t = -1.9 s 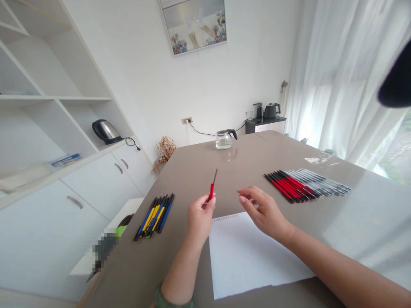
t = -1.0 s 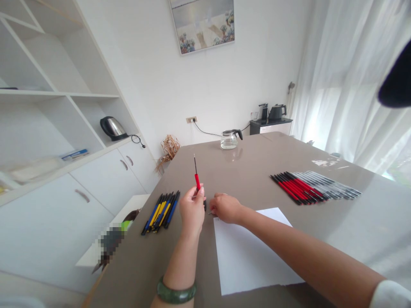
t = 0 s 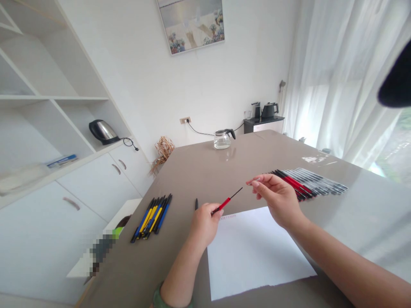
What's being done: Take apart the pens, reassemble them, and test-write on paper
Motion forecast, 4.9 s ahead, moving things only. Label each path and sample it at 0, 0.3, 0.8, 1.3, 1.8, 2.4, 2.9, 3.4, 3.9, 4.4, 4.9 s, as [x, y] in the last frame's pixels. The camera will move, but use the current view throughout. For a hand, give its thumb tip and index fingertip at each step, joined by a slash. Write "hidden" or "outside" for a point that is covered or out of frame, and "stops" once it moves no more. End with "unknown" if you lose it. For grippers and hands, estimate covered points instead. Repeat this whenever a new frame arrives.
red pen barrel with refill: [224, 204] [226, 205] [227, 205] [185, 185] [182, 185] [211, 195] [218, 201] [223, 203] [224, 204] [226, 203] [229, 203]
black pen grip tip: [196, 204] [196, 204] [196, 204] [196, 204] [193, 204] [254, 177] [258, 176] [255, 177] [252, 179] [242, 188] [244, 188]
small pen spring: [249, 184] [246, 188] [240, 194] [183, 162] [180, 162] [221, 174] [232, 182] [237, 187] [240, 188] hidden hidden
left hand: [221, 210]/[224, 207] [223, 211]/[226, 208] [224, 212]/[228, 208] [192, 194]/[192, 189] [187, 193]/[188, 188] [211, 204]/[213, 201] [217, 208]/[220, 205] [221, 210]/[224, 207] [221, 211]/[225, 208] [224, 210]/[229, 206] [225, 208]/[230, 207]
right hand: [256, 184]/[255, 181] [252, 187]/[250, 186] [245, 194]/[243, 193] [215, 202]/[216, 205] [195, 208]/[199, 206] [251, 181]/[253, 177] [256, 180]/[257, 175] [255, 181]/[255, 176] [254, 183]/[253, 177] [244, 192]/[243, 189] [246, 191]/[244, 186]

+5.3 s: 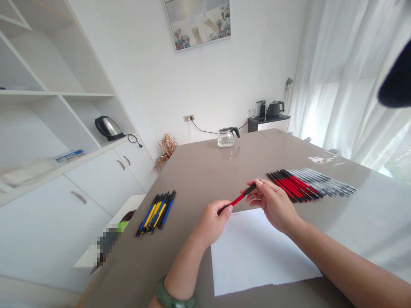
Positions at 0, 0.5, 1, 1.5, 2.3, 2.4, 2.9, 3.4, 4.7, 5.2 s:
black pen grip tip: [250, 189] [249, 191] [248, 191] [249, 195] [245, 198] [245, 198] [244, 199] [243, 199] [245, 197] [247, 197]
left hand: [232, 207]/[237, 207] [232, 207]/[236, 209] [229, 203]/[231, 203] [233, 206]/[230, 210] [231, 208]/[231, 214] [231, 208]/[232, 213] [233, 211]/[233, 214] [229, 206]/[230, 215] [229, 205]/[230, 214] [230, 207]/[232, 217]
right hand: [258, 183]/[250, 185] [256, 186]/[247, 188] [254, 188]/[245, 192] [253, 190]/[244, 194] [249, 192]/[241, 199] [249, 193]/[242, 199] [249, 193]/[242, 201] [248, 194]/[242, 202] [252, 191]/[244, 190] [252, 191]/[253, 200]

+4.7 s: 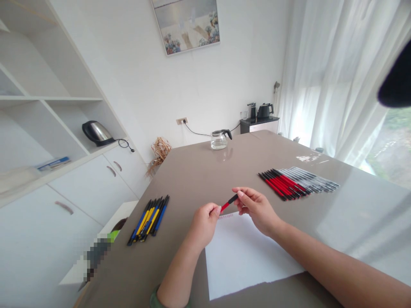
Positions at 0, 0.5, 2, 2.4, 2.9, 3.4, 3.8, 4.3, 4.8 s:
red pen barrel with refill: [225, 206] [227, 208] [232, 200] stops
black pen grip tip: [234, 198] [235, 199] [243, 189] stops
left hand: [220, 208]/[222, 216] [221, 209]/[224, 219] [222, 208]/[221, 225] [221, 207]/[224, 222] [221, 206]/[225, 219] [221, 207]/[225, 220] [225, 209]/[220, 226] [224, 212]/[224, 224] [224, 213]/[222, 228]
right hand: [241, 193]/[234, 191] [241, 192]/[243, 201] [250, 183]/[246, 186] [249, 184]/[244, 184] [249, 185]/[244, 183] [249, 184]/[245, 186] [249, 184]/[246, 189] stops

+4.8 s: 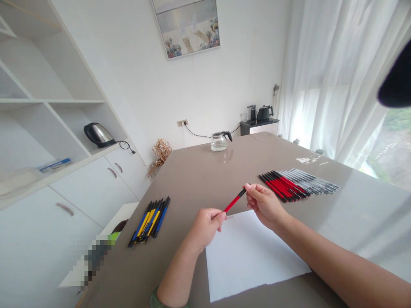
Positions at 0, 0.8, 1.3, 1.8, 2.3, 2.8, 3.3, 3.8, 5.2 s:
red pen barrel with refill: [233, 203] [235, 205] [208, 200] [242, 192] [275, 187] [275, 188] [275, 188] [262, 187] [253, 204]
black pen grip tip: [243, 192] [243, 193] [191, 190] [230, 205] [265, 204] [265, 203] [265, 203] [247, 193] [237, 211]
left hand: [224, 214]/[223, 229] [231, 219]/[231, 229] [221, 208]/[221, 206] [237, 225]/[238, 218] [262, 267]/[273, 264] [257, 261]/[268, 253] [259, 265]/[262, 243] [260, 263]/[262, 241] [255, 259]/[252, 236]
right hand: [249, 186]/[249, 193] [246, 189]/[251, 198] [230, 213]/[229, 212] [255, 180]/[254, 184] [284, 166]/[273, 170] [291, 166]/[274, 171] [284, 169]/[277, 171] [266, 173]/[257, 175] [241, 211]/[238, 214]

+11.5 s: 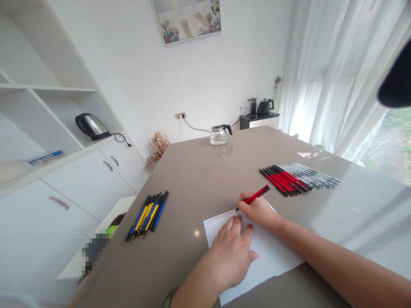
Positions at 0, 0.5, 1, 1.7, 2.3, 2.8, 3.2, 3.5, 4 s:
red pen barrel with refill: [255, 197] [254, 197] [255, 197] [255, 197] [266, 184] [263, 176] [260, 179] [264, 179] [265, 181]
black pen grip tip: [240, 207] [241, 207] [242, 207] [242, 207] [244, 190] [245, 175] [239, 168] [238, 168] [235, 168]
left hand: [259, 255]/[255, 232] [260, 256]/[255, 232] [259, 255]/[256, 231] [260, 254]/[256, 230] [258, 254]/[253, 229] [254, 250]/[250, 225] stops
right hand: [244, 205]/[242, 209] [244, 205]/[242, 209] [244, 205]/[243, 209] [244, 206]/[243, 210] [247, 187]/[248, 189] [266, 170]/[258, 172] [283, 162]/[247, 170] [281, 163]/[252, 172] [287, 162]/[256, 171]

